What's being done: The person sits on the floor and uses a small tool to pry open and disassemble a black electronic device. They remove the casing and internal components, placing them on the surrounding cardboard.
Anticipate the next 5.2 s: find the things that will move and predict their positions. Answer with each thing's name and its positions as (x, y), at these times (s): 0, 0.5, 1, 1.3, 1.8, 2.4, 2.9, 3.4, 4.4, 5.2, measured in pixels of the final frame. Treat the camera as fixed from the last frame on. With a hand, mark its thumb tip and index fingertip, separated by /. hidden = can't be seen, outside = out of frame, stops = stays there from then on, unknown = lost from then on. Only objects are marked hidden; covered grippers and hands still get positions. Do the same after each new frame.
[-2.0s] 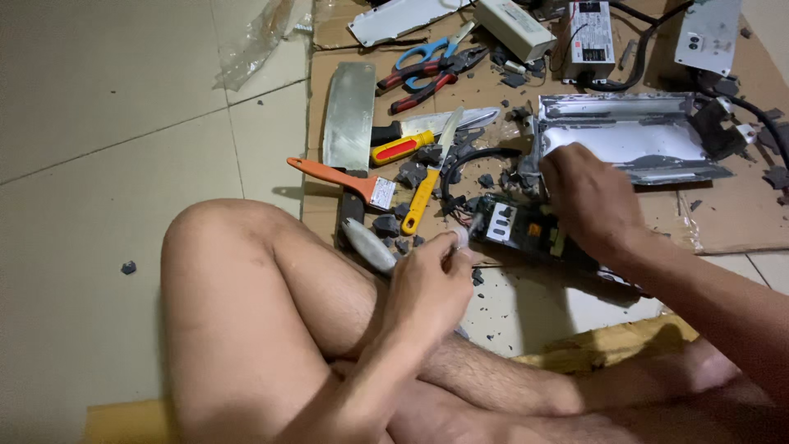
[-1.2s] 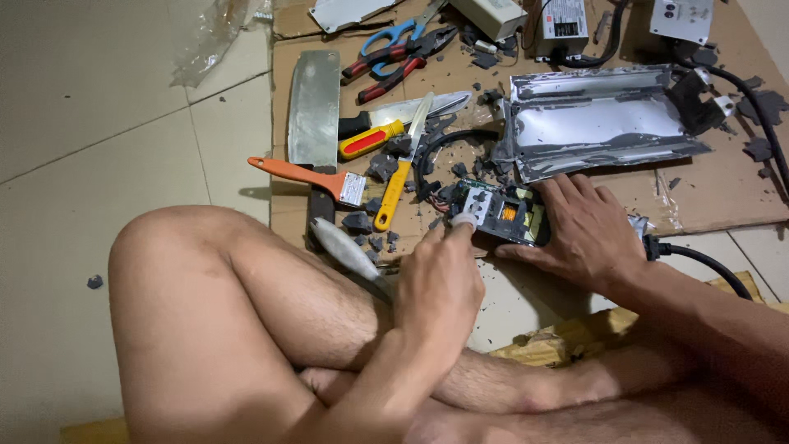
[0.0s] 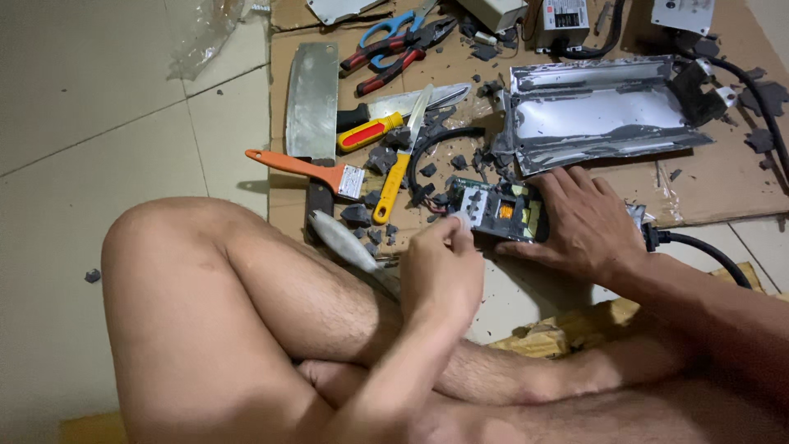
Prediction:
small screwdriver pry tool: (460, 220) (451, 224) (465, 209) (467, 200) (465, 208) (463, 219) (455, 208) (455, 210) (456, 213) (469, 225)
left hand: (467, 240)/(470, 232) (447, 247)/(456, 231) (464, 229)/(470, 226) (466, 221)/(484, 225) (453, 189)/(442, 194) (466, 238)/(483, 245) (447, 223)/(460, 222) (484, 159)/(474, 172) (459, 228)/(466, 229) (483, 245)/(478, 229)

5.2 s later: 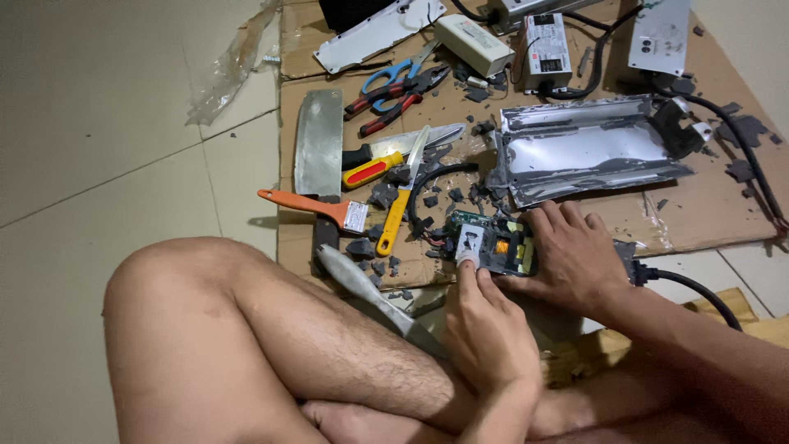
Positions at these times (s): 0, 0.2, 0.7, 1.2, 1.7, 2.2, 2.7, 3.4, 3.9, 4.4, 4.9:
small screwdriver pry tool: (467, 257) (469, 257) (461, 253) (446, 246) (441, 240) (458, 225) (453, 227) (446, 231) (427, 258) (419, 262) (450, 231)
left hand: (481, 275)/(475, 260) (483, 275)/(476, 259) (468, 270)/(467, 254) (448, 263)/(446, 254) (439, 254)/(441, 249) (430, 248)/(435, 249) (454, 240)/(458, 249) (431, 237)/(434, 239) (422, 268)/(424, 260) (416, 272)/(419, 264) (417, 242)/(445, 236)
right hand: (494, 285)/(532, 227) (497, 281)/(533, 227) (500, 282)/(531, 226) (500, 281)/(529, 222) (498, 280)/(531, 228) (497, 282)/(531, 225) (503, 296)/(513, 226) (501, 287)/(517, 221) (456, 236)/(487, 227) (522, 180)/(510, 190) (542, 194)/(569, 207)

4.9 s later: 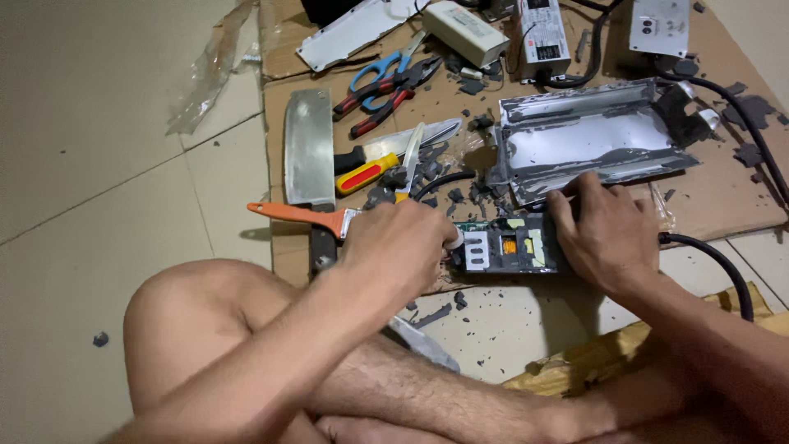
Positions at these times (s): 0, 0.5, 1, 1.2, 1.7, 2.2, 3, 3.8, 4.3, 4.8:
small screwdriver pry tool: (455, 239) (462, 226) (460, 227) (467, 228) (464, 260) (455, 251) (466, 231) (458, 259) (453, 245) hidden
left hand: (421, 253)/(450, 245) (444, 232)/(454, 229) (439, 236)/(449, 232) (449, 229)/(461, 228) (445, 307)/(461, 278) (462, 267)/(463, 253) (460, 205)/(467, 204) (463, 284)/(455, 261) (448, 258)/(451, 250) (481, 263)/(476, 265)
right hand: (549, 192)/(576, 203) (554, 193)/(568, 200) (550, 191)/(562, 213) (550, 191)/(563, 215) (554, 198)/(564, 218) (558, 200)/(565, 218) (551, 194)/(564, 211) stops

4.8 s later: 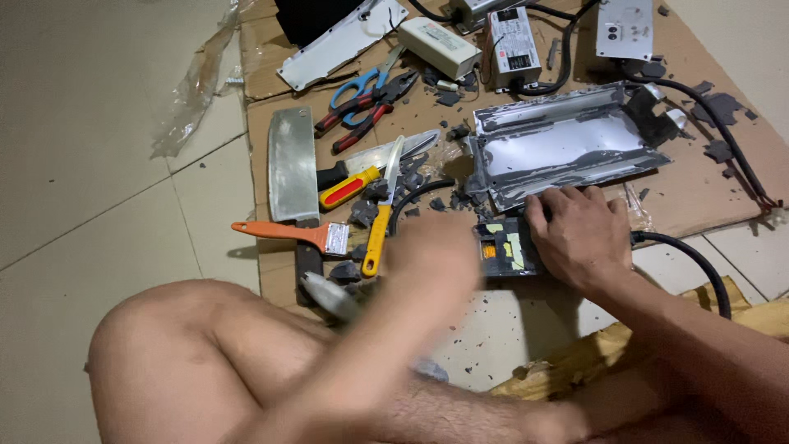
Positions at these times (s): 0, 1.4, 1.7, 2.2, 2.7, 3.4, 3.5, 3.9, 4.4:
small screwdriver pry tool: hidden (438, 243) (442, 253) (448, 258) (450, 239) hidden hidden hidden (403, 241)
left hand: (461, 270)/(457, 273) (433, 250)/(439, 248) (415, 284)/(447, 279) (449, 267)/(456, 266) (429, 243)/(442, 240) (507, 245)/(496, 250) (460, 228)/(451, 233) (478, 205)/(471, 220) (413, 267)/(407, 246)

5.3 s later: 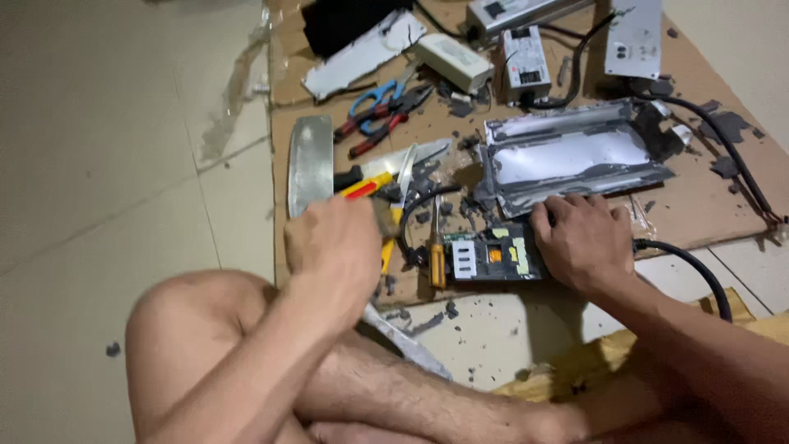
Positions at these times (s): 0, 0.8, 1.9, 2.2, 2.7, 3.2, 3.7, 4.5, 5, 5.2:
small screwdriver pry tool: (436, 253) (433, 228) (447, 237) (453, 236) (448, 227) (444, 218) (428, 233) (458, 227) (448, 252) (443, 253)
orange-handled paintbrush: (376, 220) (326, 202) stops
left hand: (345, 249)/(355, 257) (426, 247)/(412, 234) (431, 246)/(429, 252) (424, 249)/(428, 247) (458, 270)/(443, 271) (441, 236)/(435, 227) (425, 244)/(422, 238) (445, 235)/(452, 228) (425, 315)/(454, 282) (432, 279)/(449, 262)

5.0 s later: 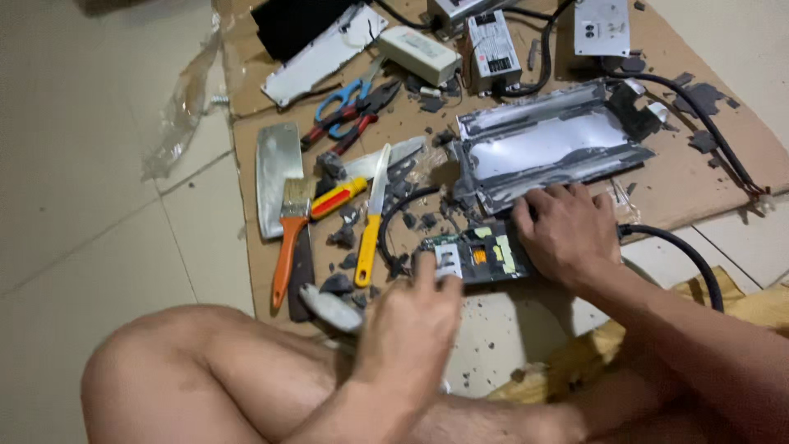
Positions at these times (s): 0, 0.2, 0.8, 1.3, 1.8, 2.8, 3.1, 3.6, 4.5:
small screwdriver pry tool: (434, 260) (427, 264) hidden hidden (414, 251) (444, 227) (430, 265) (409, 246) (414, 263)
left hand: (416, 331)/(443, 292) (419, 294)/(436, 272) (422, 289)/(430, 289) (455, 270)/(456, 277) (410, 262)/(419, 261) (432, 221)/(423, 221) (412, 308)/(431, 274) (396, 271)/(402, 275) (408, 274)/(413, 272)

